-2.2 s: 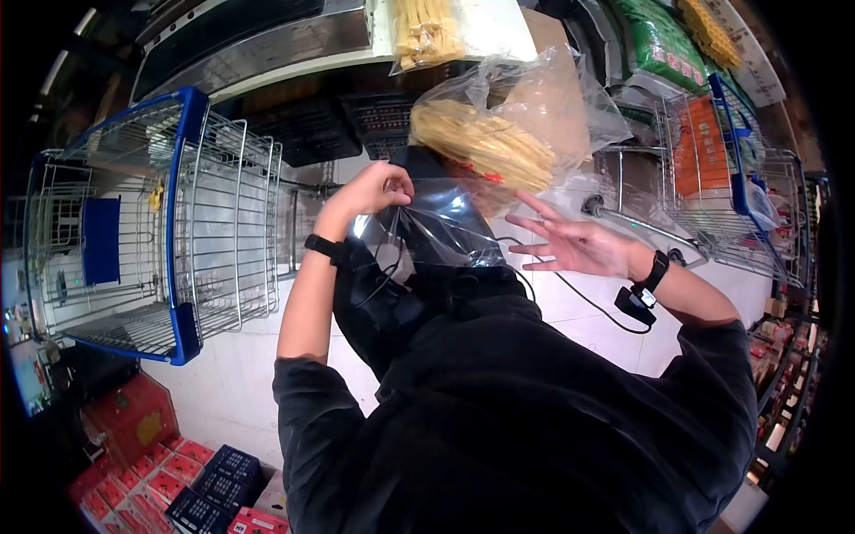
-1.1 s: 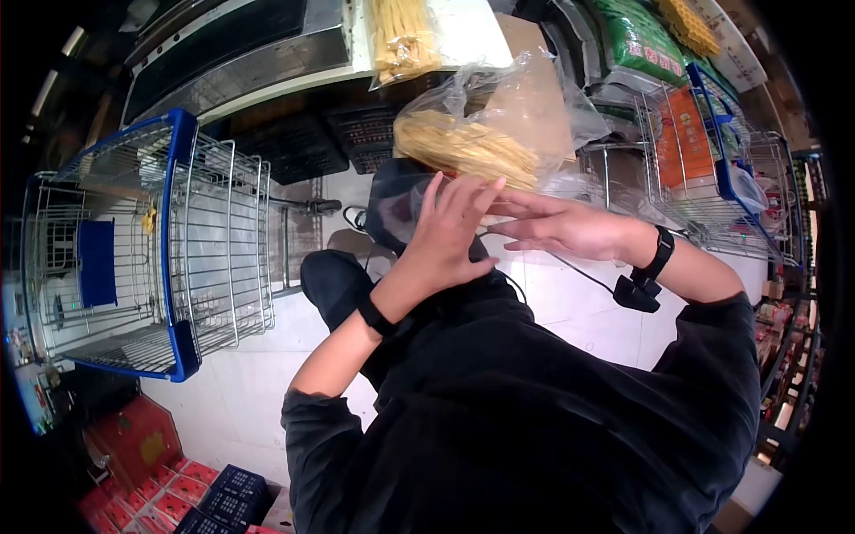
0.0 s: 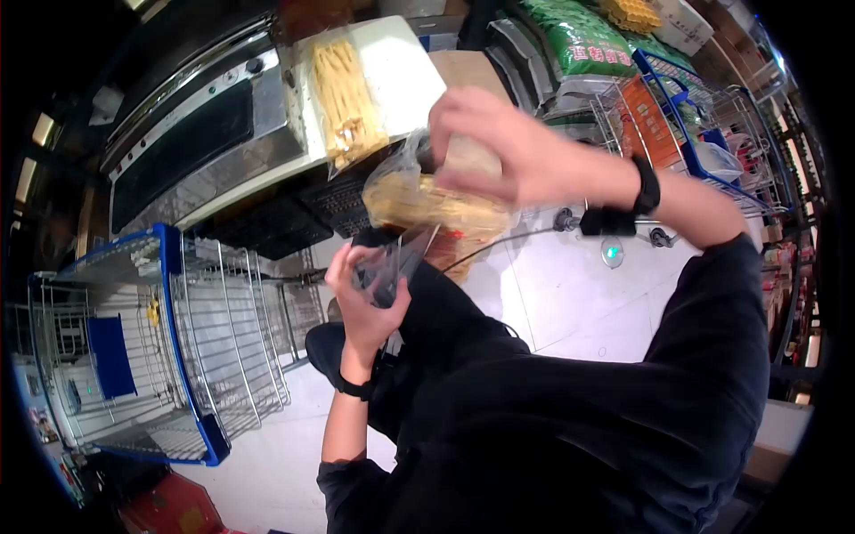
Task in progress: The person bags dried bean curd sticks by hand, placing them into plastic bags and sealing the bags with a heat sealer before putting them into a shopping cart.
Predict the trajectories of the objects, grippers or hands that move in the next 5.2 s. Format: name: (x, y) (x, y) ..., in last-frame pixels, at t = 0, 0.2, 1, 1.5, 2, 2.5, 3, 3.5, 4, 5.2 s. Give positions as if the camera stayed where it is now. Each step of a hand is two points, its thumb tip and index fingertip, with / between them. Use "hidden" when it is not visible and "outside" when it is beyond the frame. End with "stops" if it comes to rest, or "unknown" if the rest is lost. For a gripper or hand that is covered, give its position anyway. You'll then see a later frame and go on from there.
small clear plastic bag: (387, 264) (387, 270) (420, 277) (395, 272) (388, 278) (392, 278) (388, 273) (331, 270) (314, 283) (369, 256)
left hand: (403, 277)/(345, 240) (418, 271)/(365, 232) (427, 281)/(382, 239) (418, 280)/(367, 239) (414, 280)/(362, 243) (416, 286)/(371, 248) (426, 303)/(364, 257) (356, 274)/(292, 252) (373, 255)/(314, 225) (399, 249)/(329, 225)
right hand: (447, 179)/(447, 147) (446, 290)/(433, 257) (460, 266)/(453, 249) (446, 280)/(431, 254) (437, 276)/(425, 267) (423, 288)/(405, 260) (429, 333)/(383, 307) (458, 170)/(463, 175) (407, 173)/(407, 167) (406, 205)/(398, 194)

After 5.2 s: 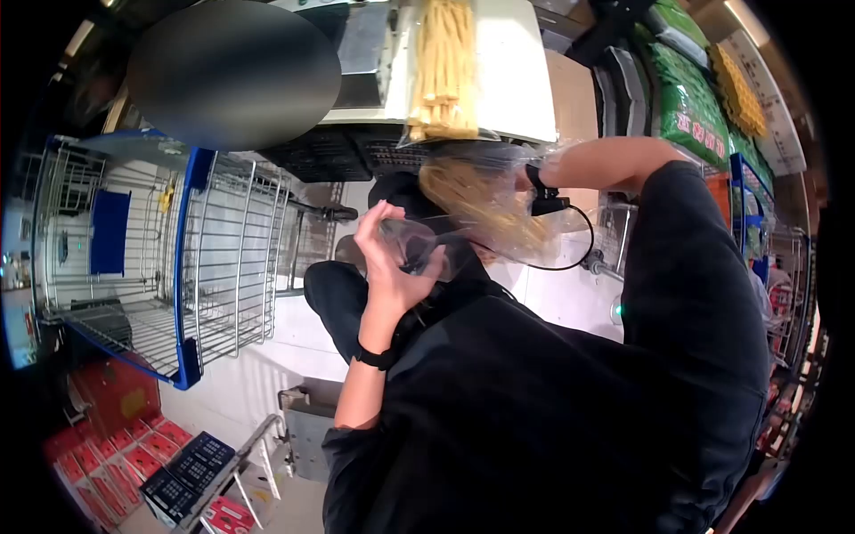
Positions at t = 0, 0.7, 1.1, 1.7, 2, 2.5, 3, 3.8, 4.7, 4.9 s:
small clear plastic bag: (412, 246) (428, 249) (435, 253) (421, 262) (413, 263) (435, 257) (439, 259) (433, 260) (436, 260) (428, 262)
left hand: (442, 247)/(384, 200) (448, 254)/(390, 202) (452, 261)/(411, 205) (445, 265)/(406, 216) (438, 267)/(395, 218) (458, 262)/(426, 208) (455, 265)/(425, 211) (455, 265)/(426, 214) (459, 263)/(424, 212) (452, 264)/(414, 214)
right hand: (461, 190)/(456, 174) (516, 261)/(522, 251) (538, 239)/(528, 235) (513, 233)/(519, 200) (480, 228)/(486, 201) (501, 220)/(509, 190) (521, 226)/(498, 206) (497, 225)/(500, 205) (505, 222)/(496, 229) (483, 211)/(482, 217)

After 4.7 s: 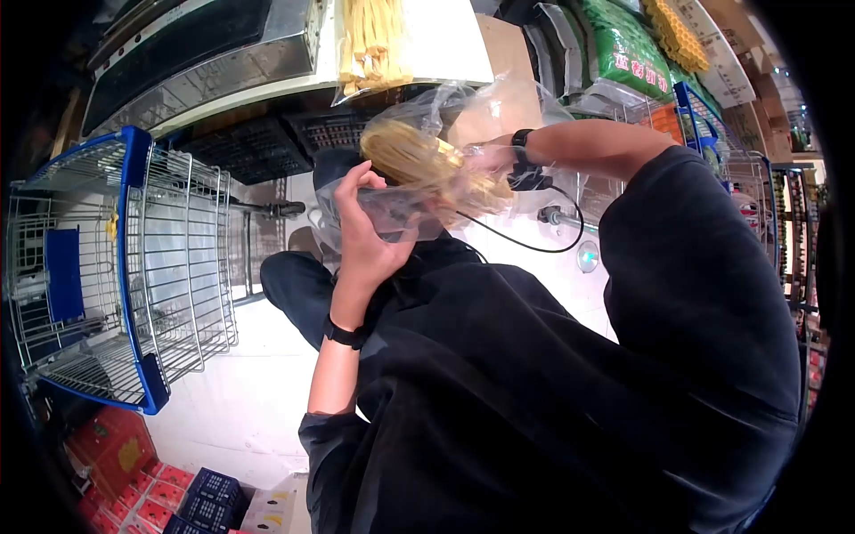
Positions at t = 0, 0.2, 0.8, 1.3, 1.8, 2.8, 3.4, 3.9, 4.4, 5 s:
small clear plastic bag: (390, 211) (382, 215) (377, 214) (379, 218) (380, 218) (374, 217) stops
left hand: (415, 213)/(369, 160) (407, 215)/(358, 165) (401, 218)/(353, 166) (400, 218)/(355, 168) (403, 218)/(358, 167) (397, 216)/(349, 166) stops
right hand: (455, 173)/(447, 183) (431, 166)/(431, 175) (449, 173)/(444, 156) (439, 172)/(434, 171) (445, 172)/(432, 175) (456, 166)/(448, 177) (470, 193)/(463, 202) (470, 182)/(458, 189) (463, 198)/(454, 202) (429, 176)/(429, 195)

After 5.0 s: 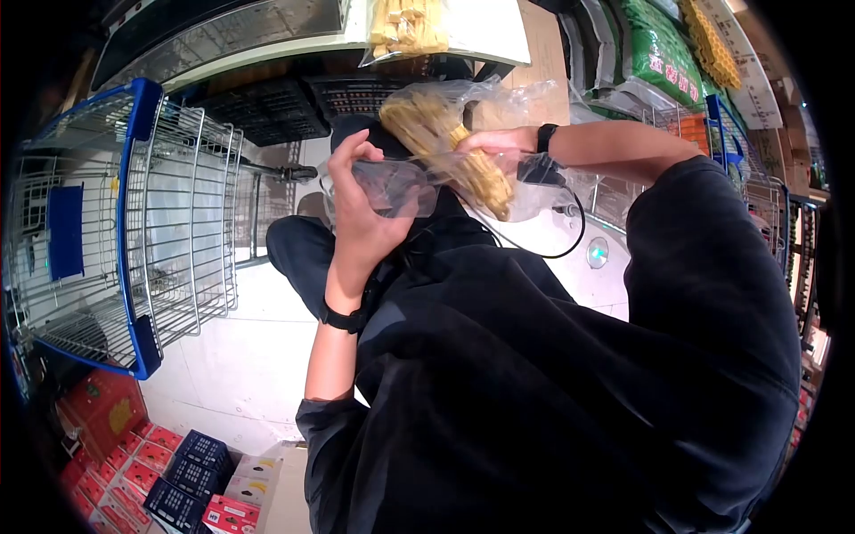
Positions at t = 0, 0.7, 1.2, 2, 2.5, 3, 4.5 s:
small clear plastic bag: (390, 188) (381, 184) (385, 182) (385, 169) (399, 164) (333, 157) (369, 214)
bundle of dried bean curd sticks: (452, 151) (518, 122) (590, 155) (726, 139) outside (612, 21) (401, 106)
left hand: (412, 187)/(366, 130) (408, 181)/(360, 127) (411, 183)/(367, 125) (413, 184)/(359, 102) (431, 188)/(386, 81) (326, 158)/(316, 119) (399, 201)/(360, 138)
right hand: (452, 151)/(450, 171) (519, 125)/(522, 146) (619, 184)/(592, 193) (737, 220)/(680, 108) (627, 0)/outside (579, 109)/outside (395, 190)/(386, 128)

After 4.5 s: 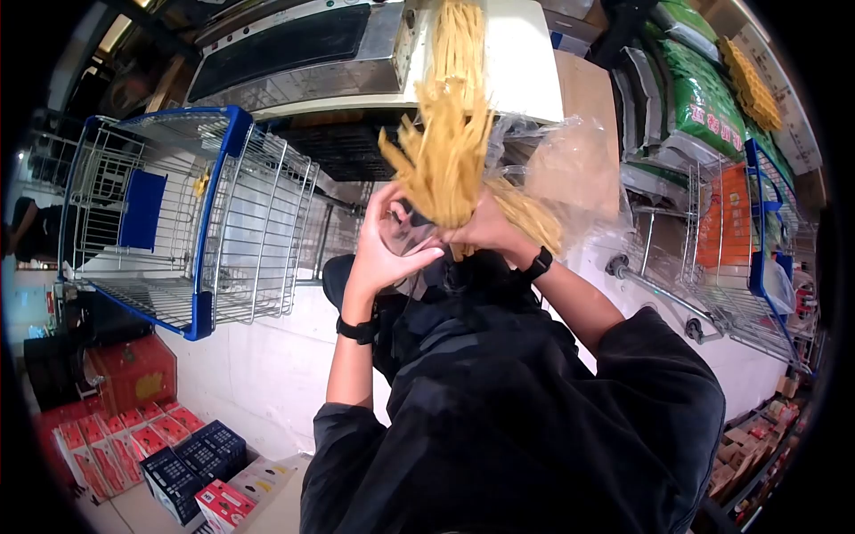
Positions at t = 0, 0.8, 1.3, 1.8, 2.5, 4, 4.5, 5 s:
small clear plastic bag: (409, 247) (400, 243) (452, 227) (454, 238) (448, 258) (437, 260) (440, 268) (448, 276)
bundle of dried bean curd sticks: (445, 160) (523, 111) (579, 137) (558, 128) (540, 133) (544, 149) (520, 158) (515, 159)
left hand: (435, 240)/(408, 184) (427, 260)/(388, 171) (471, 254)/(455, 176) (470, 267)/(462, 182) (475, 270)/(457, 175) (435, 226)/(434, 230) (434, 232)/(434, 228) (448, 248)/(453, 224)
right hand: (434, 230)/(432, 178) (461, 189)/(466, 152) (594, 128)/(565, 72) (559, 111)/(531, 85) (540, 112)/(517, 98) (534, 127)/(527, 120) (518, 131)/(495, 125) (500, 125)/(492, 128)

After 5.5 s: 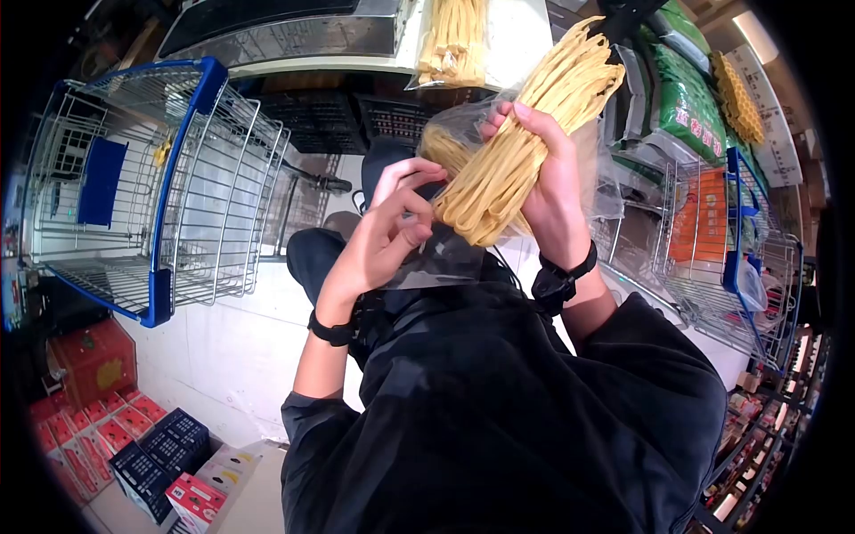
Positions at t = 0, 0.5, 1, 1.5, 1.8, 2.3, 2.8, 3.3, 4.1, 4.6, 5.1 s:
small clear plastic bag: (436, 258) (423, 262) (413, 261) (367, 262) (359, 263) (364, 281) (369, 282) (376, 284) (372, 275) (373, 269) (389, 253)
bundle of dried bean curd sticks: (528, 138) (536, 141) (554, 133) (555, 141) (558, 156) (564, 176) (564, 174) (559, 171) (519, 169) (508, 163) (516, 158)
left hand: (439, 221)/(427, 220) (439, 234)/(427, 230) (439, 229)/(427, 224) (445, 238)/(434, 230) (435, 255)/(429, 213) (403, 230)/(404, 213) (402, 226)/(402, 227) (411, 226)/(409, 228) (420, 224)/(420, 227) (429, 218)/(423, 217) (433, 264)/(442, 234)
right hand: (520, 104)/(504, 104) (509, 124)/(510, 119) (503, 135)/(519, 113) (484, 188)/(494, 131) (480, 219)/(497, 139) (485, 248)/(515, 151) (498, 245)/(523, 143) (510, 247)/(518, 142) (507, 217)/(485, 129) (477, 193)/(470, 141) (487, 177)/(479, 151)

